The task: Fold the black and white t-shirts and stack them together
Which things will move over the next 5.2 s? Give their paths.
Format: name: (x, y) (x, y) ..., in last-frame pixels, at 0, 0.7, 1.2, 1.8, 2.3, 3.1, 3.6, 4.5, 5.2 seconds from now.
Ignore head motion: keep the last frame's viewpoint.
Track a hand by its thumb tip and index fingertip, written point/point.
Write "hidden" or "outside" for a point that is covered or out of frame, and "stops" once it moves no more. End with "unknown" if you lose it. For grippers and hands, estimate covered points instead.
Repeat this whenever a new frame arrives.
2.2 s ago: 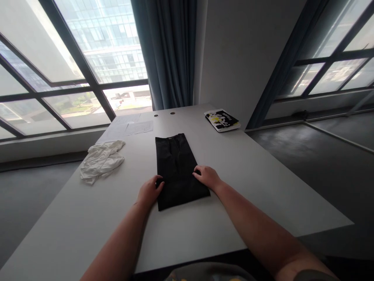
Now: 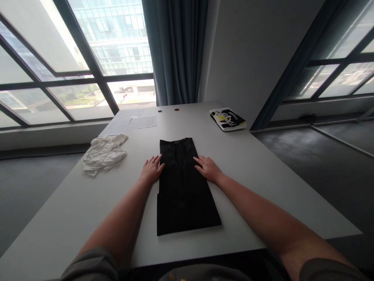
plain black t-shirt: (184, 184) (184, 188) (183, 184) (185, 194) (185, 194) (184, 194) (183, 191) (182, 186) (182, 179)
left hand: (164, 164)/(161, 155) (166, 144)/(166, 141) (161, 144)/(162, 140) (160, 171)/(160, 162) (162, 174)/(168, 171) (165, 164)/(169, 164) (174, 168)/(177, 159) (160, 198)/(163, 185) (159, 203)/(163, 194)
right hand: (196, 166)/(194, 157) (189, 142)/(188, 138) (192, 141)/(189, 136) (200, 167)/(196, 169) (203, 169)/(196, 168) (198, 160)/(193, 159) (188, 165)/(188, 154) (201, 199)/(195, 189) (210, 201)/(194, 193)

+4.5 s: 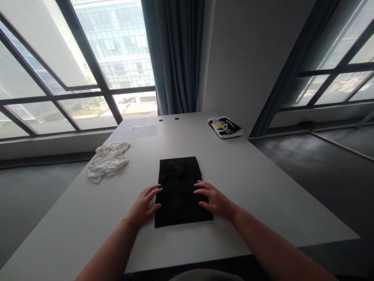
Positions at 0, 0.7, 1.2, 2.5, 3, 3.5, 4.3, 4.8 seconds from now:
plain black t-shirt: (181, 191) (181, 185) (183, 187) (190, 199) (192, 200) (191, 211) (186, 212) (185, 215)
left hand: (160, 204)/(163, 190) (159, 209)/(163, 200) (155, 207)/(163, 201) (182, 190)/(181, 179) (177, 190)/(173, 180) (184, 187)/(184, 190) (170, 188)/(169, 191) (162, 190)/(159, 195)
right hand: (200, 204)/(194, 194) (208, 207)/(193, 199) (206, 204)/(199, 201) (197, 190)/(195, 178) (199, 183)/(197, 177) (200, 190)/(197, 189) (195, 188)/(198, 188) (194, 187)/(198, 188)

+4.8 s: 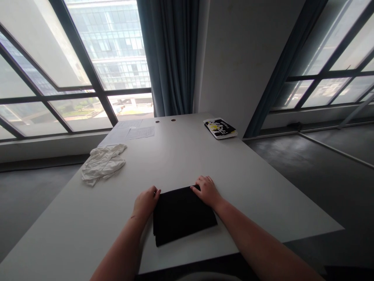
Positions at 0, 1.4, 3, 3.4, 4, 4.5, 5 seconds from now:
plain black t-shirt: (183, 215) (177, 210) hidden (220, 125) stops
white t-shirt: (103, 162) (103, 162) (103, 162) (103, 162) (103, 162) (106, 159) (156, 153)
left hand: (159, 191)/(157, 196) (174, 184)/(173, 188) (165, 182)/(165, 187) (165, 183)/(164, 188) (159, 172)/(160, 174) (121, 163)/(115, 164) (169, 168)/(170, 166)
right hand: (191, 187)/(195, 188) (190, 198)/(182, 184) unknown

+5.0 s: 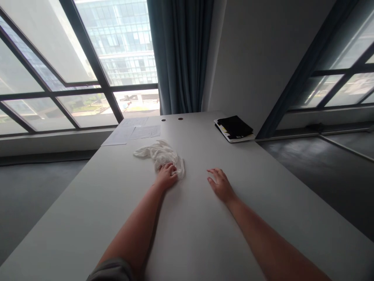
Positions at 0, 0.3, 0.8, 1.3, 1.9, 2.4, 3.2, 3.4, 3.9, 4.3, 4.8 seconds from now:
white t-shirt: (162, 157) (200, 164) (196, 166) (198, 168) (199, 184) (209, 232) (206, 199) (203, 201) (201, 205) (202, 205) (202, 209)
left hand: (175, 174)/(177, 172) (195, 191)/(192, 183) (164, 183)/(165, 177) (189, 204)/(191, 201) (172, 182)/(172, 183) (173, 181)/(171, 177) (170, 181)/(167, 189) (167, 181)/(167, 180) (162, 179)/(159, 172) (165, 178)/(161, 181) (157, 177)/(157, 174)
right hand: (209, 177)/(207, 171) (209, 170)/(208, 163) (205, 178)/(203, 171) (203, 180)/(198, 173) (195, 198)/(194, 199) (190, 198)/(183, 196) (221, 172)/(218, 169) (211, 175)/(211, 177) (205, 183)/(203, 180) (209, 184)/(206, 186) (206, 185)/(206, 184)

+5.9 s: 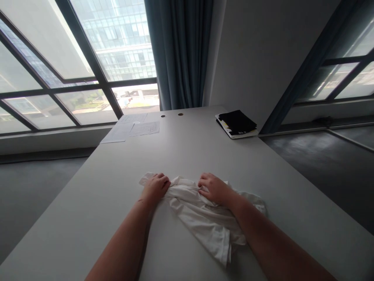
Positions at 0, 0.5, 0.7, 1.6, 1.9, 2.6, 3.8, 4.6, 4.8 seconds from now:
white t-shirt: (205, 214) (205, 212) (205, 211) (207, 209) (205, 206) (203, 202) stops
left hand: (169, 181)/(169, 184) (157, 173)/(157, 176) (161, 175)/(158, 177) (172, 195)/(172, 191) (163, 175)/(166, 179) (172, 184)/(176, 175) (167, 177)/(167, 171) (164, 174)/(164, 164) (171, 180)/(170, 168)
right hand: (200, 191)/(200, 189) (211, 177)/(214, 178) (218, 169)/(217, 172) (215, 175)/(216, 177) (217, 167)/(217, 169) (208, 174)/(202, 169) (201, 171)/(199, 165) stops

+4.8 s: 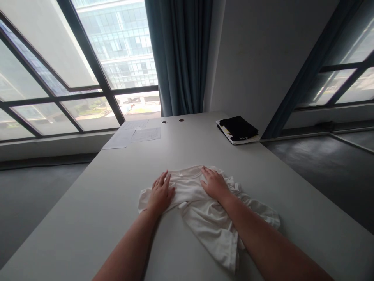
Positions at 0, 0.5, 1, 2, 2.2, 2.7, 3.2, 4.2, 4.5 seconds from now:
white t-shirt: (206, 209) (209, 203) (209, 201) (208, 202) (207, 202) (192, 177) (185, 168) (186, 168) (184, 175)
left hand: (172, 188)/(171, 175) (169, 187)/(169, 177) (165, 185)/(164, 176) (169, 189)/(165, 177) (176, 194)/(168, 184) (164, 164)/(163, 159) (162, 154)/(161, 149) (185, 201)/(186, 195) (169, 212)/(169, 213)
right hand: (202, 181)/(201, 169) (225, 177)/(221, 170) (237, 166)/(241, 168) (223, 177)/(223, 168) (222, 175)/(224, 166) (208, 160)/(213, 154) (203, 151)/(207, 146) (220, 198)/(219, 187) (221, 199)/(220, 203)

